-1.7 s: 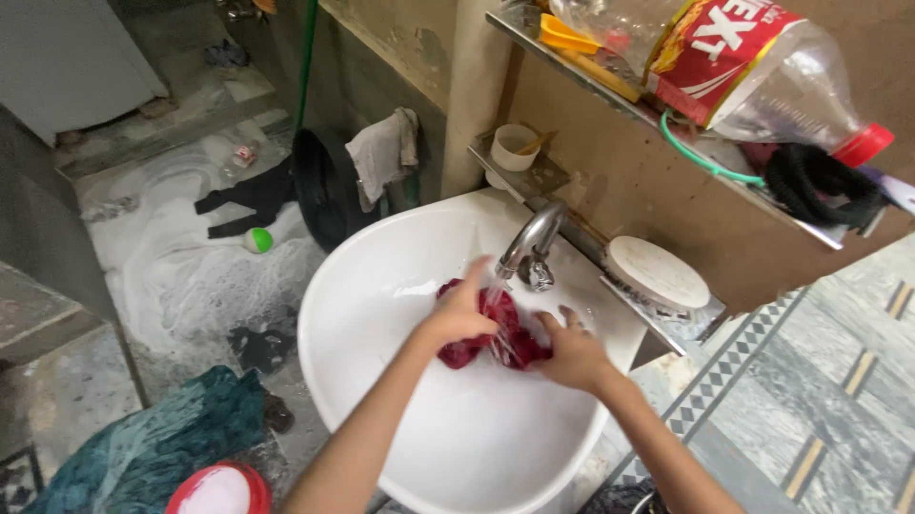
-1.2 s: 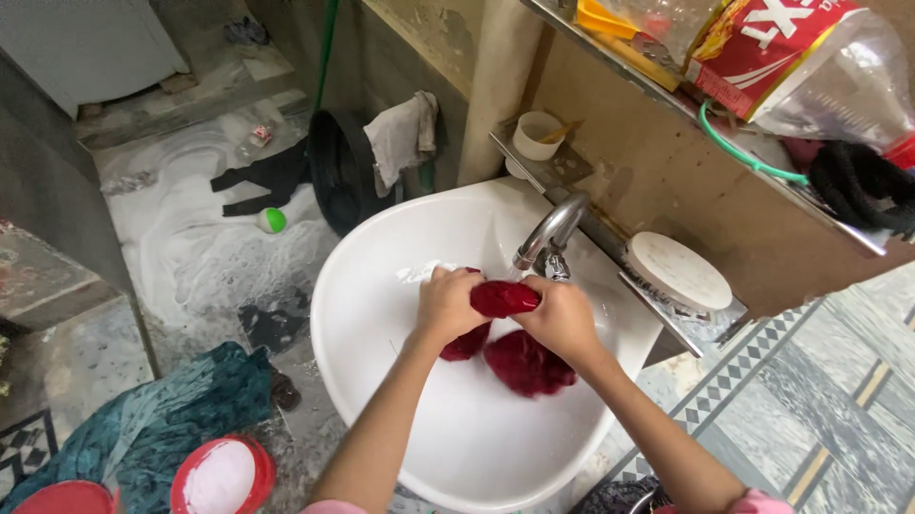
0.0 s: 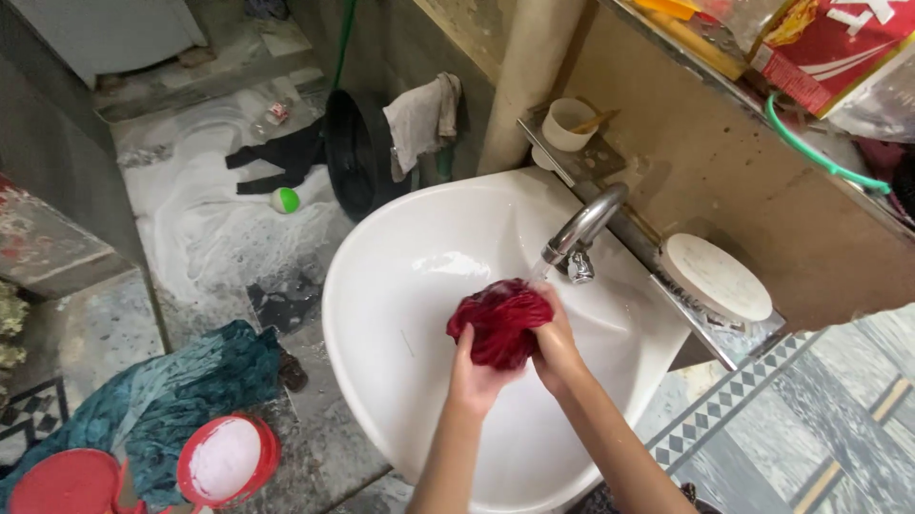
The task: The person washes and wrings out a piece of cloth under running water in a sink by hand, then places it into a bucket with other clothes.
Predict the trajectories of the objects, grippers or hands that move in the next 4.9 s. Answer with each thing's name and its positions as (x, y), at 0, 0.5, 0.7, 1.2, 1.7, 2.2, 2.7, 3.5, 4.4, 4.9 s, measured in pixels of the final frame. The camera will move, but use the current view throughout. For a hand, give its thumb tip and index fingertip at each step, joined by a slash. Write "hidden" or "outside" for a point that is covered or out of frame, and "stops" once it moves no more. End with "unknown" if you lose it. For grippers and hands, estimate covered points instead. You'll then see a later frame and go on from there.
dark red cloth: (500, 323) (536, 314) (516, 325) (504, 304) (520, 318) (538, 323) (523, 383) (518, 382) (512, 310) (505, 310)
left hand: (470, 329)/(497, 319) (544, 325)/(531, 310) (521, 327)/(511, 316) (481, 282)/(504, 278) (513, 287)/(547, 292) (536, 304)/(515, 286) (498, 348)/(493, 316) (512, 304)/(503, 290) (460, 317)/(470, 331) (500, 259)/(492, 255)
right hand: (520, 306)/(526, 288) (553, 314)/(510, 310) (528, 303)/(503, 305) (521, 275)/(521, 275) (517, 302)/(529, 295) (575, 303)/(566, 324) (511, 311)/(505, 301) (531, 297)/(516, 289) (542, 278)/(530, 268) (534, 355)/(533, 311)

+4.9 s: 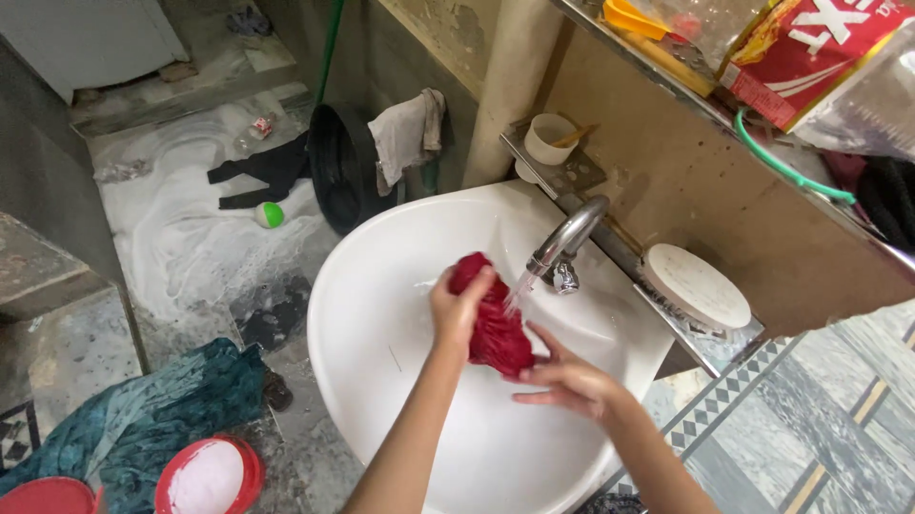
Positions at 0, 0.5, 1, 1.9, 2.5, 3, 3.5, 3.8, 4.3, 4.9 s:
dark red cloth: (493, 321) (533, 320) (516, 312) (503, 321) (459, 377) (449, 386) (455, 374) (492, 327) (497, 351) (500, 338)
left hand: (488, 270)/(480, 266) (527, 328)/(499, 269) (511, 313)/(488, 295) (483, 280)/(510, 286) (514, 335)/(495, 347) (486, 349)/(477, 353) (483, 298)/(487, 312) (452, 292)/(458, 321) (466, 338)/(457, 347) (490, 291)/(497, 294)
right hand: (524, 366)/(522, 321) (564, 296)/(522, 283) (549, 282)/(526, 271) (511, 299)/(514, 293) (440, 409)/(431, 392) (427, 420)/(420, 409) (454, 394)/(459, 379) (529, 302)/(525, 312) (501, 318)/(488, 322) (521, 288)/(508, 290)

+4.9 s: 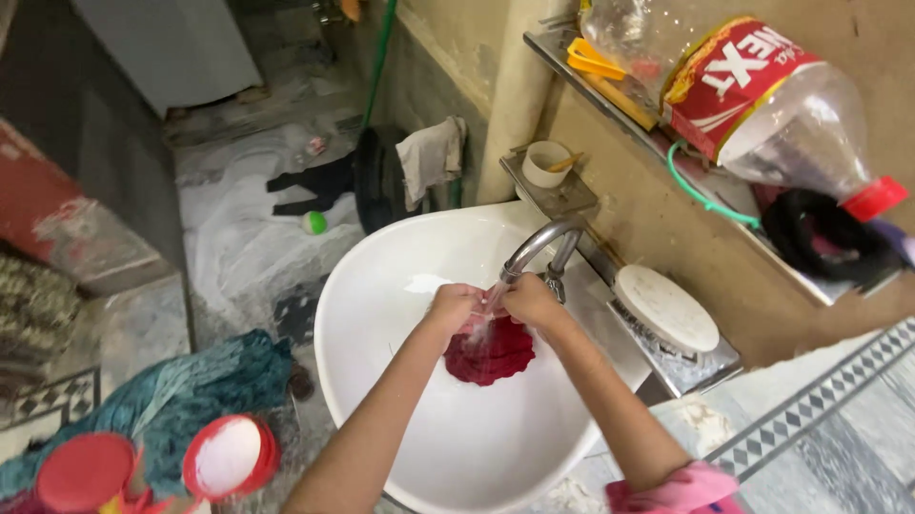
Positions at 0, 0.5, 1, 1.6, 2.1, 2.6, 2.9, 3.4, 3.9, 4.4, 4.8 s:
dark red cloth: (489, 351) (489, 351) (489, 351) (489, 351) (489, 351) (489, 351) (488, 354) (467, 351) (476, 357) (483, 388) (478, 386)
left hand: (476, 298)/(484, 302) (473, 289)/(477, 282) (474, 324)/(476, 318) (479, 327)/(484, 318) (461, 332)/(467, 321) (447, 347)/(449, 335) (433, 354)/(437, 343) (412, 377)/(409, 382) (462, 366)/(451, 354) (454, 355)/(456, 341) (496, 400)/(470, 339)
right hand: (501, 296)/(489, 298) (509, 283)/(495, 276) (507, 331)/(489, 325) (485, 343)/(481, 327) (493, 346)/(482, 323) (495, 337)/(483, 328) (513, 353)/(532, 347) (486, 330)/(492, 337) (502, 323)/(505, 313) (481, 332)/(467, 336) (485, 335)/(474, 341)

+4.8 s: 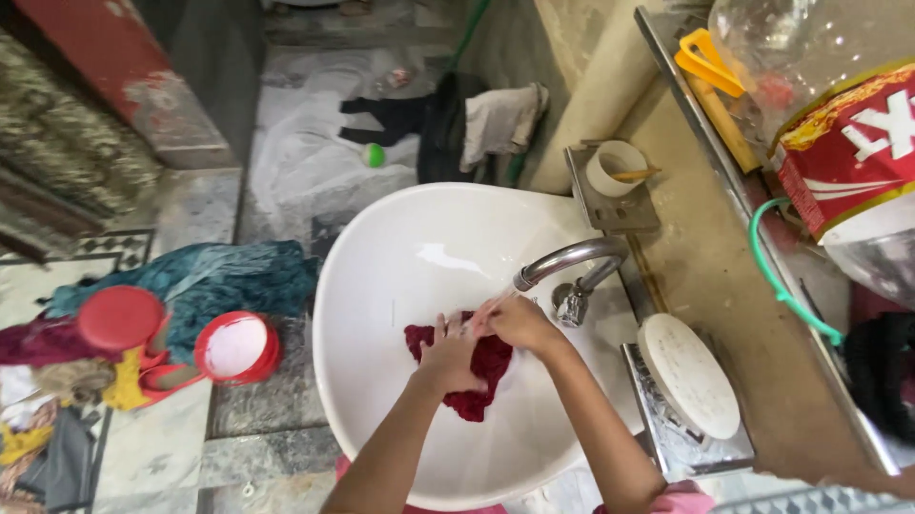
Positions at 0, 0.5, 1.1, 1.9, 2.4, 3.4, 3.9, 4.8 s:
dark red cloth: (469, 366) (474, 337) (429, 362) (437, 359) (421, 361) (431, 309) (439, 304) (494, 326)
left hand: (479, 390)/(472, 320) (485, 307)/(481, 317) (437, 327)/(441, 322) (471, 332)/(454, 318) (440, 324)/(444, 322) (452, 247)/(462, 259) (397, 213)/(403, 208) (471, 285)/(463, 273)
right hand: (484, 325)/(472, 327) (506, 303)/(495, 301) (474, 315)/(457, 316) (508, 307)/(496, 307) (479, 329)/(462, 327) (462, 364)/(487, 306) (501, 340)/(509, 324) (575, 343)/(564, 336)

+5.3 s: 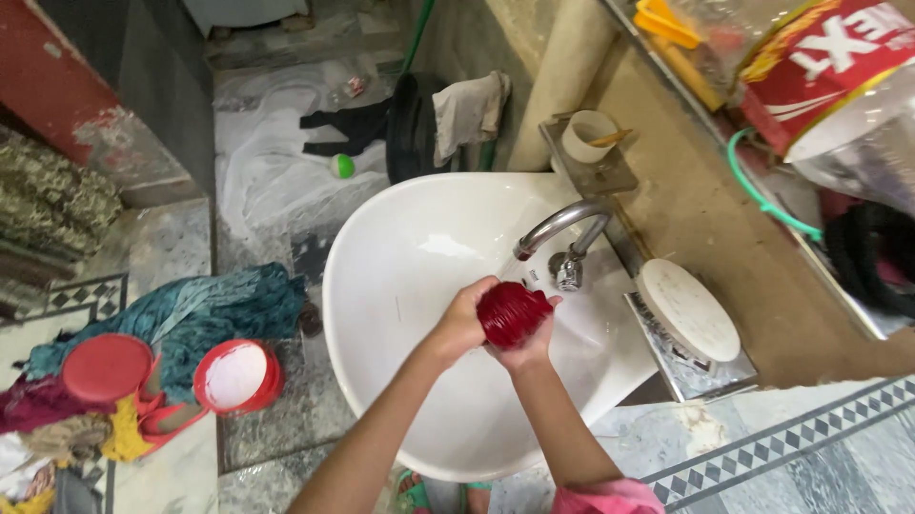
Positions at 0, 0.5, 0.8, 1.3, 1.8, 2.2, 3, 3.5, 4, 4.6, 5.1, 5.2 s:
dark red cloth: (512, 314) (477, 317) (482, 306) (511, 300) (488, 275) (482, 294) (460, 365) (482, 372) (473, 318) (483, 340) stops
left hand: (515, 315)/(515, 296) (448, 343)/(427, 301) (438, 294)/(466, 278) (528, 317)/(512, 278) (509, 277)/(472, 251) (441, 264)/(470, 263) (501, 381)/(491, 383) (483, 379)/(471, 372) (474, 264)/(463, 267) (479, 303)/(480, 298) (493, 315)/(493, 301) (495, 315)/(489, 310)
right hand: (556, 302)/(512, 290) (516, 282)/(489, 282) (508, 271)/(491, 276) (552, 290)/(499, 285) (526, 259)/(502, 249) (497, 262)/(499, 250) (416, 438)/(415, 418) (417, 440)/(421, 431) (489, 351)/(505, 329) (495, 286)/(479, 287) (497, 295)/(483, 297) (499, 294)/(486, 292)

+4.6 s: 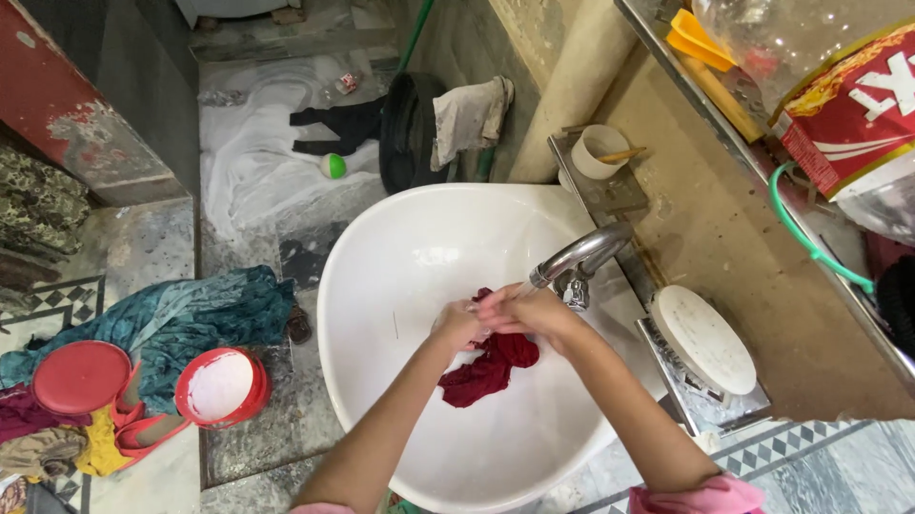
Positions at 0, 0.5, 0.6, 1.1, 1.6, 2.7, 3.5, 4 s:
dark red cloth: (488, 360) (488, 360) (488, 360) (468, 342) (496, 306) (499, 318) (511, 245) (490, 325)
left hand: (482, 321)/(483, 314) (496, 331)/(495, 316) (498, 333)/(492, 326) (515, 309)/(496, 297) (497, 325)/(483, 281) (532, 334)/(539, 300) (490, 327)/(493, 310) (494, 315)/(494, 288)
right hand: (503, 307)/(486, 309) (506, 318)/(490, 320) (509, 317)/(494, 314) (493, 341)/(486, 311) (540, 297)/(529, 285) (505, 334)/(508, 322) (557, 206)/(540, 180) (471, 366)/(516, 294)

